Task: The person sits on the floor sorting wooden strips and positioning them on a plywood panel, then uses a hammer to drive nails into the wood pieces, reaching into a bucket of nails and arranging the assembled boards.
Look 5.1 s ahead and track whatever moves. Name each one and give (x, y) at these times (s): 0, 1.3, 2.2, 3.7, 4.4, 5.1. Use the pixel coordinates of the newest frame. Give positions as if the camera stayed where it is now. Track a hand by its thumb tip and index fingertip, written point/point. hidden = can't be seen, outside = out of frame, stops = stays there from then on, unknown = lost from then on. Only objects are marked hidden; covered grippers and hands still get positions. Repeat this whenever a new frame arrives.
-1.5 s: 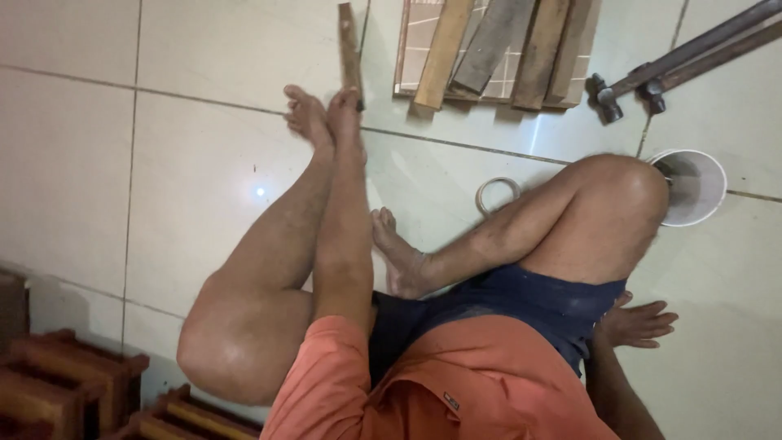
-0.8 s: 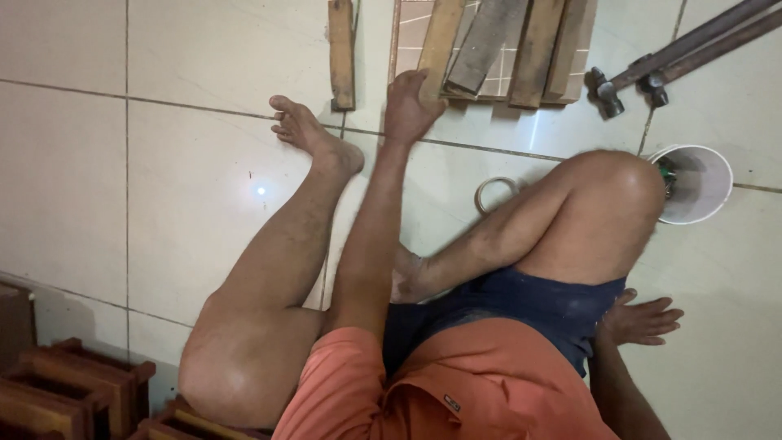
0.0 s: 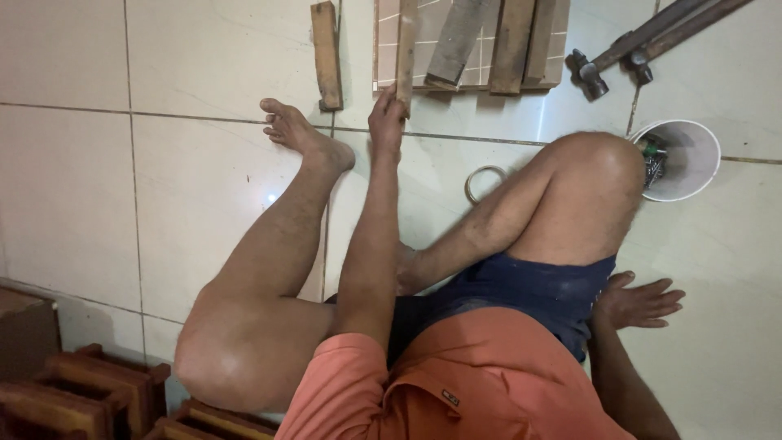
pale narrow wooden strip: (406, 55) (411, 72) (408, 83) (398, 111) (394, 109) (395, 104)
wide yellow-brown wooden board: (540, 42) (540, 42) (540, 42) (540, 65) stops
left hand: (403, 96)/(397, 77) (399, 100)/(401, 90) (398, 114)/(399, 103) (387, 132)/(389, 119) (396, 141)/(387, 125) (396, 118)/(390, 115)
right hand: (638, 268)/(679, 277) (710, 195)/(719, 174) (548, 92)/(565, 49) (533, 97)/(552, 61) (529, 93)/(545, 62) (529, 91)/(546, 59)

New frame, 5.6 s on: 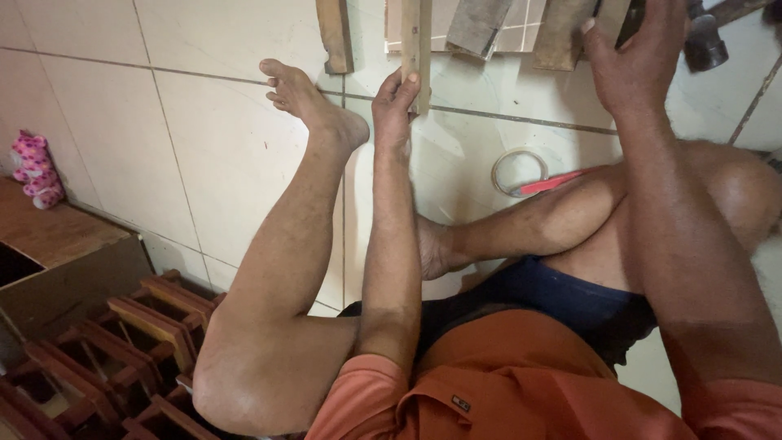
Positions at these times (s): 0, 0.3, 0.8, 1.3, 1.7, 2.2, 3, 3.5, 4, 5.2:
pale narrow wooden strip: (415, 51) (415, 51) (416, 50) (411, 42) (399, 55) (403, 59) (393, 67) (379, 70) (369, 44) (380, 71)
grey wooden board: (478, 27) (478, 27) (478, 27) (478, 27) (478, 27) (478, 27) (478, 27) (478, 27) (478, 27) outside
brown wooden board: (560, 33) (560, 33) (560, 33) (560, 33) (560, 33) (560, 33) (560, 33) (560, 33) (560, 33) outside
wide yellow-brown wooden board: (611, 22) (609, 22) (609, 22) (607, 25) (609, 20) (610, 22) (607, 24) (627, 12) outside outside
left hand: (414, 77)/(412, 69) (410, 44)/(404, 50) (410, 33)/(405, 50) (414, 53)/(395, 37) (390, 75)/(410, 58) (395, 79)/(416, 56) (385, 83)/(403, 70) (397, 100)/(364, 82) (407, 73)/(388, 55) (457, 28)/outside
right hand: (596, 41)/outside (593, 40)/outside (594, 41)/outside (585, 41)/outside (584, 41)/outside (587, 41)/outside (591, 40)/outside (606, 39)/outside outside (572, 35)/outside

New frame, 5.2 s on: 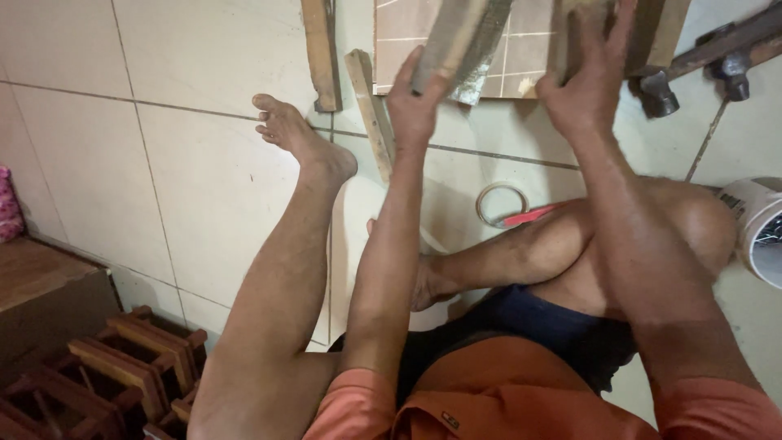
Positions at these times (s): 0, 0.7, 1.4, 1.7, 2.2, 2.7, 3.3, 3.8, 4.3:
grey wooden board: (448, 43) (283, 56) (301, 75) stops
weathered board with whitish end: (481, 61) (481, 61) (481, 61) (481, 61) (481, 58) (489, 80) (504, 93) (272, 72) (292, 67)
brown wooden board: (577, 34) (642, 18) (649, 29) (661, 47) hidden hidden hidden hidden hidden
left hand: (443, 74)/(418, 47) (342, 74)/(316, 59) (440, 31)/(442, 8) (447, 49)/(433, 22) (488, 101)/(456, 57) (480, 129)/(465, 101) (493, 132)/(480, 101) (296, 87)/(274, 92) (340, 98)/(316, 78)
right hand: (545, 83)/(579, 20) (647, 50)/(662, 3) (579, 65)/(608, 6) (577, 66)/(604, 21) (592, 50)/(630, 25) (569, 56)/(601, 20) (639, 25)/(648, 23) (633, 34)/(642, 17) (680, 19)/outside

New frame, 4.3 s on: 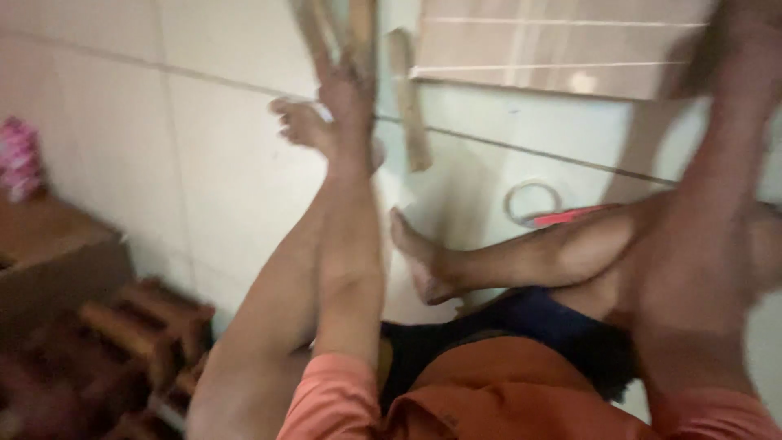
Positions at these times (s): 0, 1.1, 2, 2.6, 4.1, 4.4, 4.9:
brown wooden board: hidden (419, 81) (499, 52) (516, 26) (518, 56) stops
wide yellow-brown wooden board: outside outside (554, 45) (549, 29) (559, 55) stops
left hand: (370, 75)/(347, 51) (420, 114)/(422, 84) (512, 56)/(486, 29) (533, 31)/(506, 5) (525, 42)/(501, 17) stops
right hand: (751, 14)/outside (587, 61)/(597, 28) (571, 76)/(572, 37) (534, 80)/(567, 17) (558, 77)/(569, 26) (560, 73)/(569, 21) (558, 75)/(573, 15)

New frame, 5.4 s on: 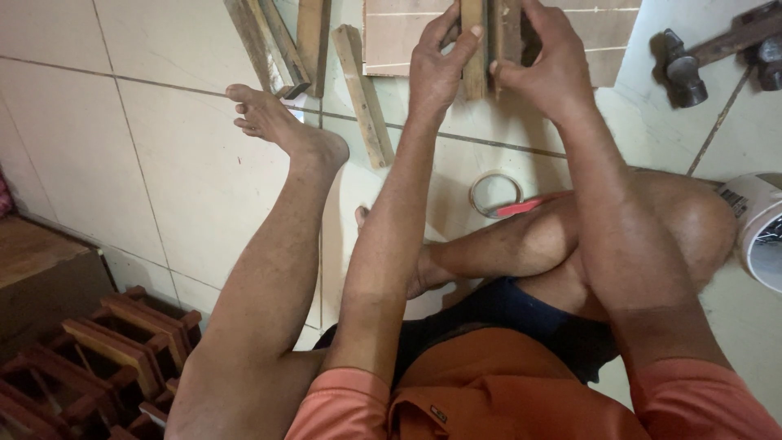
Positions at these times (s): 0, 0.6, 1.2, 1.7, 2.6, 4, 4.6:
brown wooden board: (474, 46) (469, 46) (470, 1) outside hidden hidden outside
wide yellow-brown wooden board: (507, 39) (496, 36) outside outside (461, 21) (490, 27) (534, 25)
left hand: (477, 34)/(457, 7) (474, 32)/(453, 4) (475, 30)/(455, 6) (475, 31)/(455, 6) outside outside (515, 15)/outside
right hand: (498, 74)/outside (488, 75)/outside (544, 25)/outside (537, 51)/outside (510, 100)/(481, 30) (531, 59)/(475, 50) (579, 33)/(502, 36)

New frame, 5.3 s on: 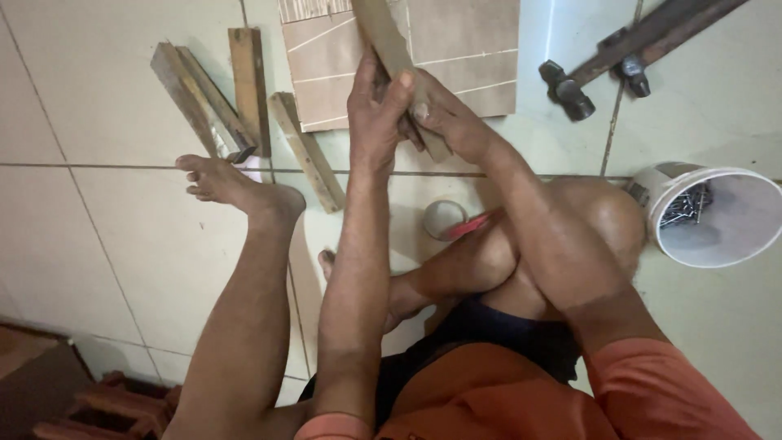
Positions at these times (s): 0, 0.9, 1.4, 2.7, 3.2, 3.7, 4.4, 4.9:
brown wooden board: hidden (372, 40) (378, 53) (378, 62) stops
wide yellow-brown wooden board: (398, 67) (426, 61) (469, 60) (467, 51) (461, 73) (454, 64) (448, 30) hidden
large ball-peen hammer: (635, 39) (635, 39) (635, 39) (401, 159) (421, 175) (449, 174) (471, 162) (401, 143)
left hand: (406, 79)/(383, 41) (394, 56)/(392, 32) (396, 112)/(385, 87) (405, 239)/(413, 179) (425, 220)/(426, 191) (430, 203)/(429, 192) (414, 216)/(423, 195) (383, 199)/(392, 190)
right hand: (419, 110)/(396, 77) (427, 77)/(446, 26) unknown

